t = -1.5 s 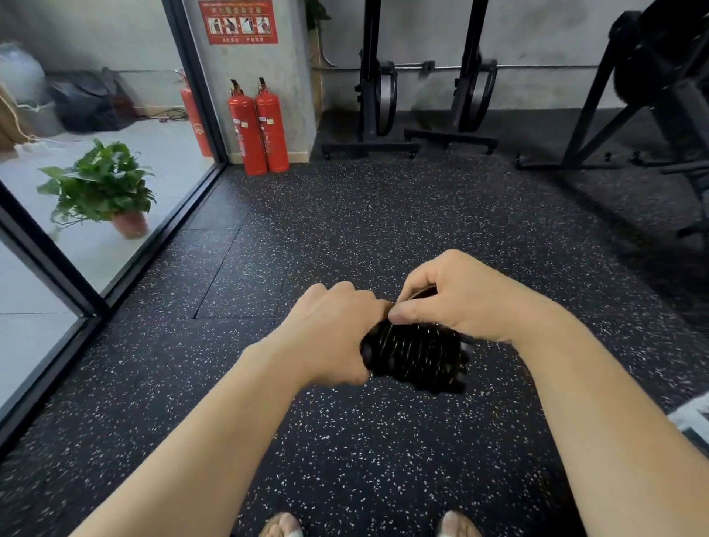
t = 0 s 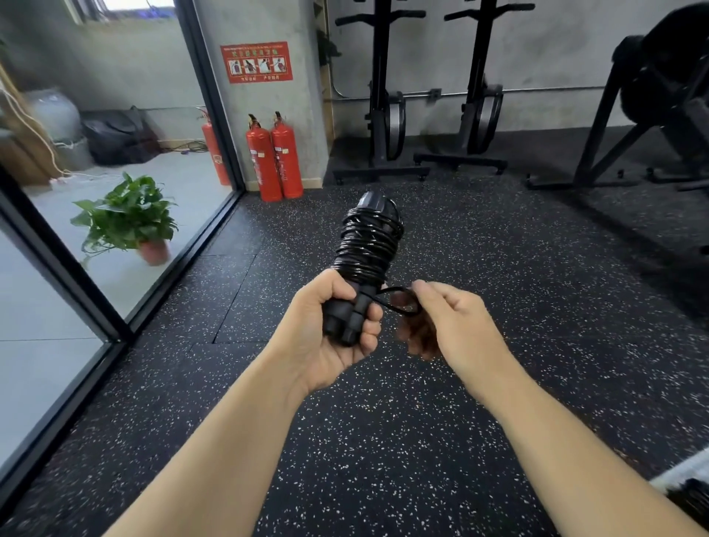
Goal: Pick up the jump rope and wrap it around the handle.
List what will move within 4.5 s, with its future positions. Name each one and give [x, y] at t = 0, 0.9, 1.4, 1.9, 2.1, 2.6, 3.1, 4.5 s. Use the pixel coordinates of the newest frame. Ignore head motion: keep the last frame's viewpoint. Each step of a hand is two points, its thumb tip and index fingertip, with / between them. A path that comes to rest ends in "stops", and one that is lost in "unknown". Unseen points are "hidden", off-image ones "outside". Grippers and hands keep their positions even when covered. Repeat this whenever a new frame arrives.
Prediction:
coiled black jump rope: [362, 269] [372, 278] [373, 272] [360, 280] [360, 284] [370, 292] [376, 299] [395, 292]
left hand: [359, 297]/[385, 291] [379, 297]/[392, 306] [381, 290]/[405, 307] [368, 290]/[386, 298] [370, 294]/[386, 303] [381, 312]/[389, 322] [380, 313]/[389, 326] [399, 284]/[405, 314]
right hand: [415, 282]/[395, 307] [386, 303]/[389, 303] [383, 298]/[386, 279] [368, 308]/[375, 275] [367, 313]/[375, 280] [366, 328]/[378, 305] [373, 327]/[382, 305] [411, 288]/[419, 301]

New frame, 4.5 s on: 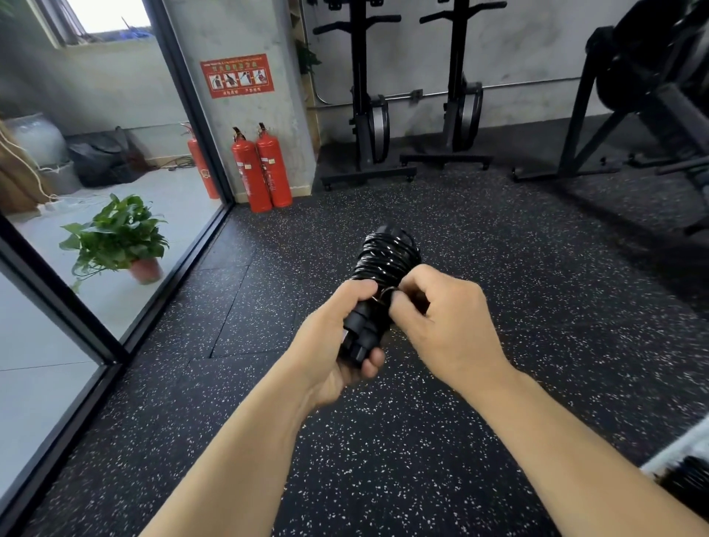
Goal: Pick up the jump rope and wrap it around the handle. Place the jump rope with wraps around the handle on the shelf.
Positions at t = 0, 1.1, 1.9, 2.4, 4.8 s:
coiled black jump rope: [377, 295] [402, 290] [489, 328] [608, 416] hidden
left hand: [379, 286]/[388, 315] [425, 313]/[373, 276] [529, 359]/[489, 324] [596, 411]/[610, 390] [653, 520]/[664, 503]
right hand: [391, 289]/[400, 301] [424, 266]/[406, 286] [500, 304]/[485, 312] [615, 394]/[611, 387] unknown

